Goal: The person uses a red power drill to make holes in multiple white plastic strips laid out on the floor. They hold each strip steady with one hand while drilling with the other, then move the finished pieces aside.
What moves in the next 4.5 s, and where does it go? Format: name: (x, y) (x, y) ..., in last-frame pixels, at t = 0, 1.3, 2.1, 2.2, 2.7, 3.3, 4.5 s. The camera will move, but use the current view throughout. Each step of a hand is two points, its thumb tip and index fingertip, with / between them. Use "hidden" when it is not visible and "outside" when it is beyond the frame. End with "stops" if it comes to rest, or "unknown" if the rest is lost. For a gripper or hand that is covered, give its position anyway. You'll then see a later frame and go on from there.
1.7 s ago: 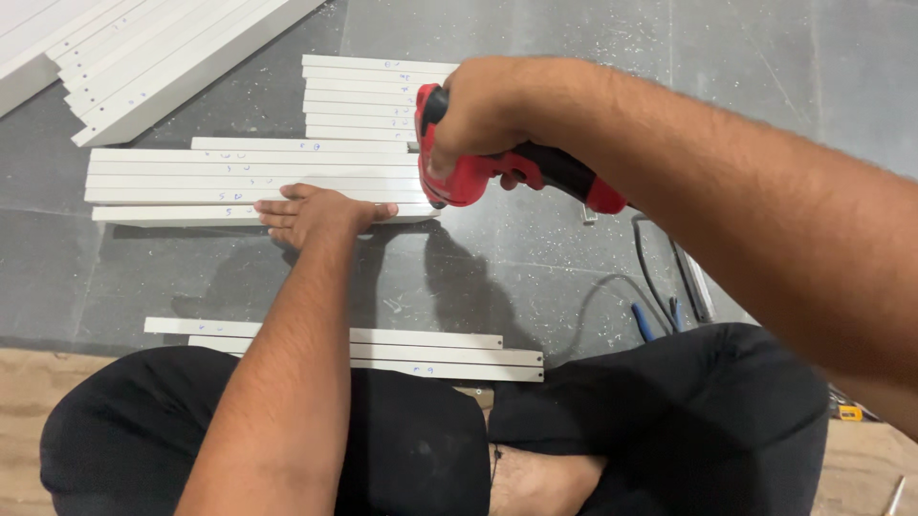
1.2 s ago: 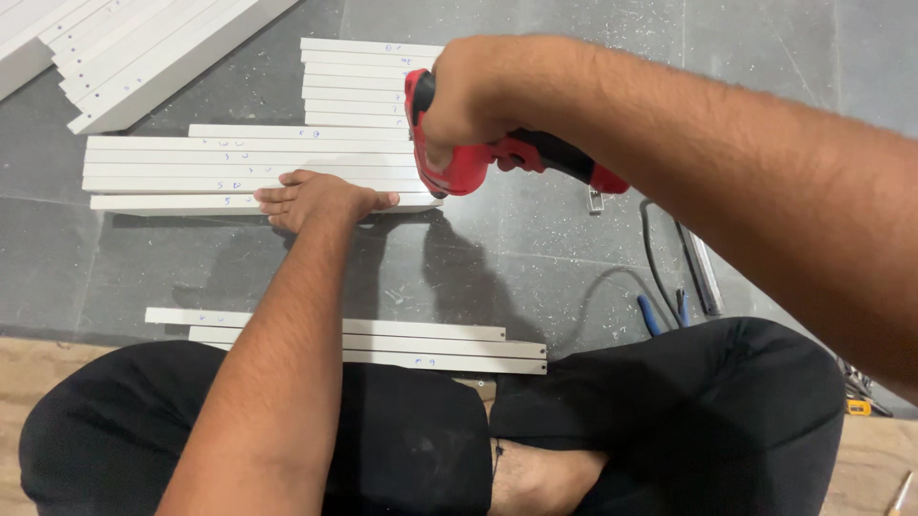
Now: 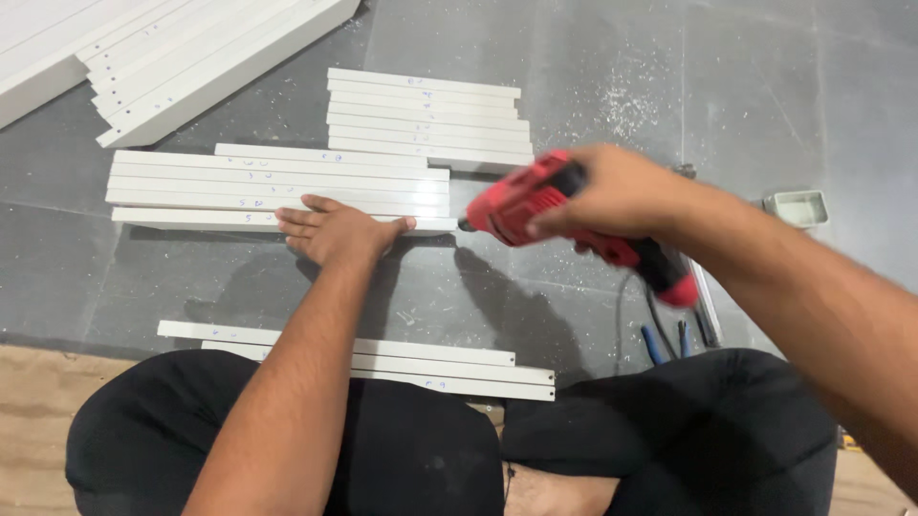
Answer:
red power drill: (559, 212) (576, 186) (578, 187) (589, 187) (586, 178) (529, 174) (507, 170)
left hand: (412, 221)/(298, 197) (450, 177)/(417, 127) (453, 178)/(422, 128) stops
right hand: (531, 236)/(532, 199) (573, 225)/(569, 161) (586, 219)/(580, 158) (586, 213)/(591, 165) (556, 199)/(580, 158) (535, 207)/(534, 140) (531, 193)/(510, 144)

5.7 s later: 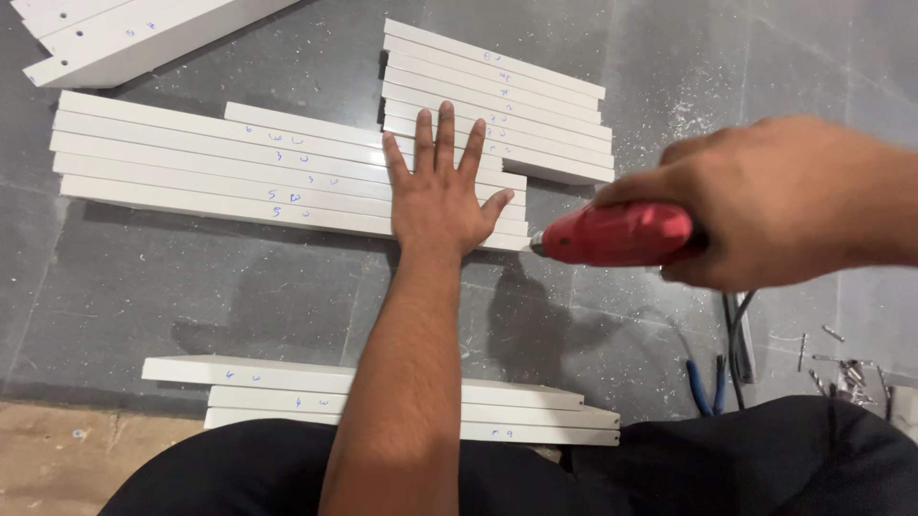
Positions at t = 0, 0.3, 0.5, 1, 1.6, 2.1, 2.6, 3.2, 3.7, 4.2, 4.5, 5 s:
red power drill: (631, 235) (670, 216) (765, 204) (691, 285) (673, 265) (678, 259) (666, 257) (670, 256) (665, 259) (674, 264) (707, 299) (518, 467)
white plastic strip marked 5 U: (296, 215) (296, 215) (296, 215) (321, 218) (364, 371) stops
white plastic strip marked 5 D: (290, 196) (290, 196) (290, 196) (290, 196) (290, 196) (280, 188) (374, 232) (376, 239) (351, 231) (279, 223) outside outside
left hand: (510, 191)/(480, 121) (508, 190)/(478, 116) (502, 187)/(473, 112) (455, 262)/(442, 219) (492, 365)/(460, 349) (453, 247)/(474, 214) (537, 282)/(532, 255) (558, 256)/(530, 248) (507, 278)/(485, 245) (480, 270)/(490, 239) (171, 407)/(119, 332) (157, 484)/(140, 457)
right hand: (672, 274)/(616, 198) (719, 265)/(654, 173) (781, 260)/(761, 161) (717, 302)/(686, 273) (696, 274)/(665, 251) (699, 272)/(664, 252) (690, 268)/(658, 249) (693, 265)/(661, 246) (685, 270)/(655, 247) (693, 274)/(672, 240) (741, 332)/(694, 270) outside/(481, 401)

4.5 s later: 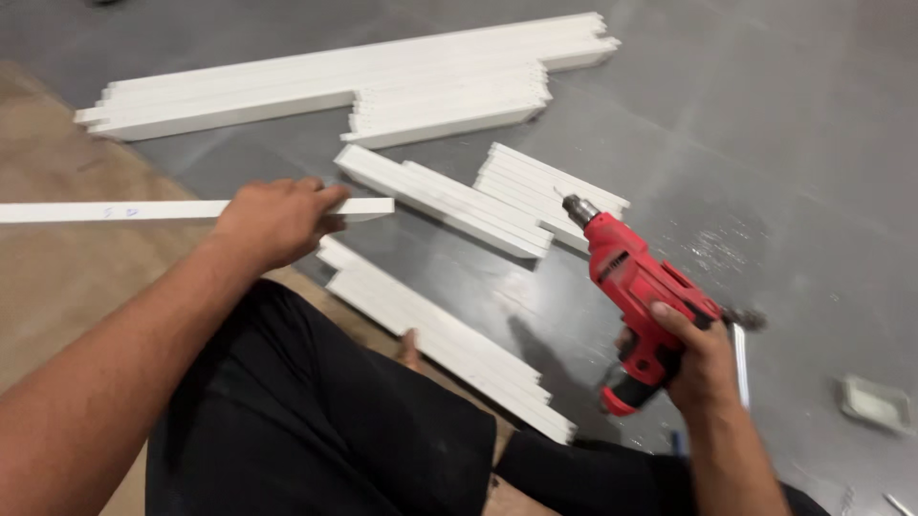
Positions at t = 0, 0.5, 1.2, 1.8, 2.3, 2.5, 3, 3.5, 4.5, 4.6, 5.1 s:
red power drill: (641, 295) (461, 298) (422, 291) (412, 294) (372, 291) (358, 297) (667, 280) (690, 321) (641, 287) (641, 285) (584, 238)
white plastic strip marked 5 D: (165, 211) (169, 375) (189, 406) (191, 407) (192, 399) (185, 405) (195, 255) (432, 251) (418, 259) stops
left hand: (342, 232)/(340, 204) (300, 334)/(299, 323) (351, 350)/(339, 331) (343, 344)/(341, 331) (352, 347)/(342, 326) (349, 354)/(340, 331) (355, 282)/(376, 264) (524, 298)/(539, 301) (531, 304)/(537, 287) stops
right hand: (653, 309)/(645, 284) (454, 312)/(457, 269) (415, 308)/(421, 265) (408, 317)/(415, 269) (346, 301)/(367, 278) (336, 316)/(350, 279) (655, 311)/(681, 254) (677, 335)/(705, 291) (616, 293)/(646, 263) (617, 292)/(644, 261) (580, 243)/(598, 250)

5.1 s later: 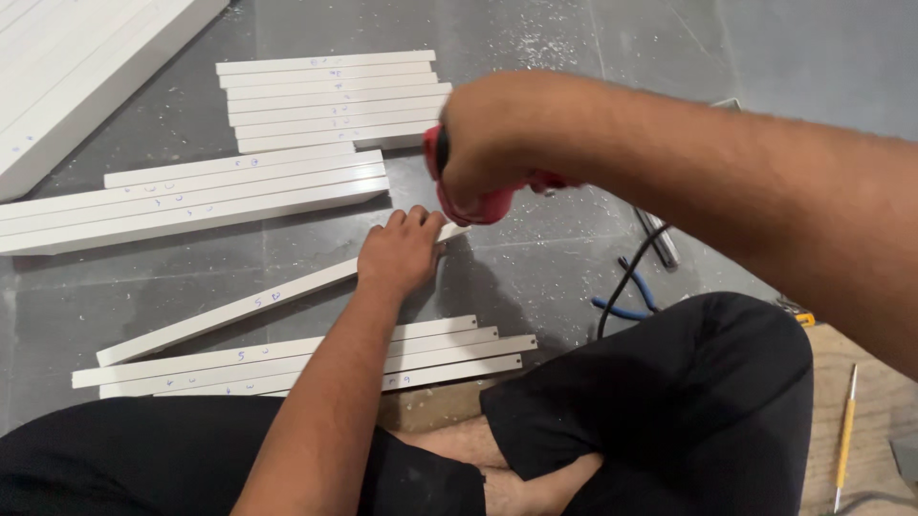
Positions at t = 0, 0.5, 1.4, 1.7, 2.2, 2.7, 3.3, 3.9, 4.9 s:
red power drill: (491, 183) (495, 189) (570, 199) (600, 231) (630, 237) (778, 206) (625, 288) hidden hidden
white plastic strip marked 5 D: (284, 292) (287, 290) (283, 284) (287, 278) (299, 258) (381, 151) (354, 239) (350, 298) (434, 279)
left hand: (441, 250)/(437, 223) (440, 249)/(440, 221) (442, 243)/(443, 217) (441, 233)/(443, 210) (449, 195)/(454, 167) outside (158, 112)/(193, 115) (210, 111)/(292, 64) (492, 43)/(437, 29)
right hand: (494, 198)/(512, 187) (505, 197)/(498, 185) (547, 225)/(546, 176) (598, 248)/(588, 204) (637, 260)/(632, 215) (800, 244)/(789, 171) (645, 329)/(637, 240) unknown

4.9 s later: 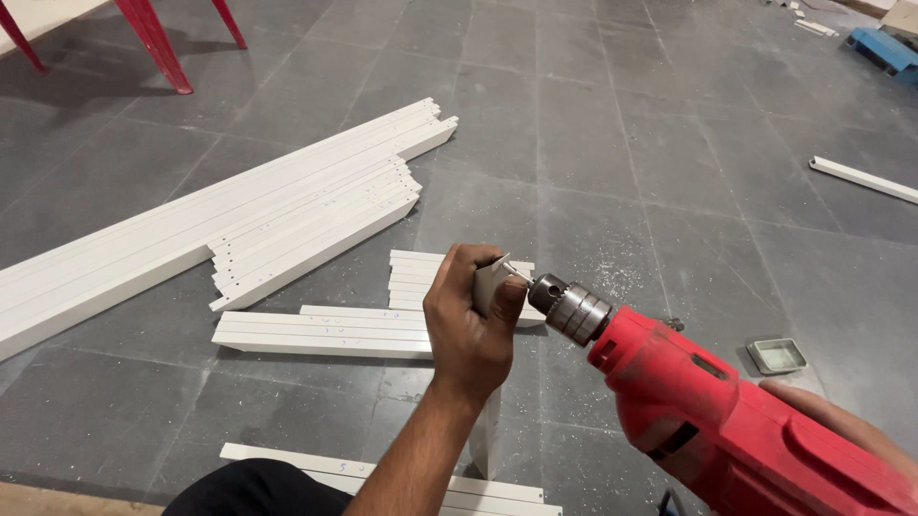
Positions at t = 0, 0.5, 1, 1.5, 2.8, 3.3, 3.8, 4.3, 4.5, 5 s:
red power drill: hidden hidden hidden hidden hidden (769, 362) (635, 366) (621, 359) stops
white plastic strip marked 5 D: (488, 380) (490, 380) (493, 383) (490, 383) (494, 379) (483, 351) (396, 363) stops
left hand: (519, 284)/(505, 270) (523, 284)/(508, 271) (524, 283)/(509, 268) (513, 289)/(507, 274) (513, 289)/(503, 269) (535, 354)/(536, 324) (481, 389)/(474, 365) (487, 383)/(482, 363) stops

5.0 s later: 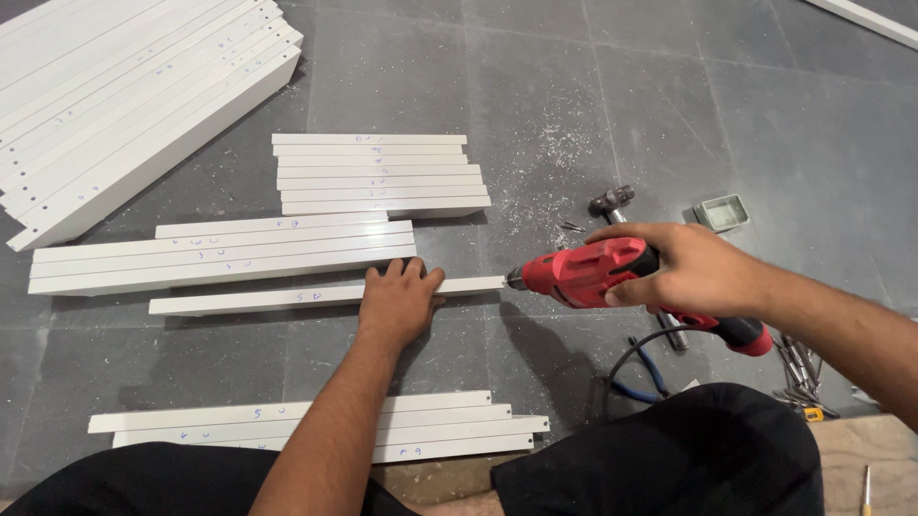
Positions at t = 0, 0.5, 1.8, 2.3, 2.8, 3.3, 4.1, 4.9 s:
red power drill: (610, 278) (611, 276) (589, 264) (586, 262) (584, 259) (581, 261) (570, 257) (558, 253)
white plastic strip marked 5 D: (327, 295) (328, 296) (325, 313) (326, 312) (326, 316) stops
right hand: (600, 304)/(592, 241) (601, 302)/(594, 243) (552, 273)/(558, 241) (552, 273)/(556, 239) (563, 285)/(557, 233) (564, 287)/(555, 234) (560, 283)/(548, 231) (550, 279)/(538, 234)

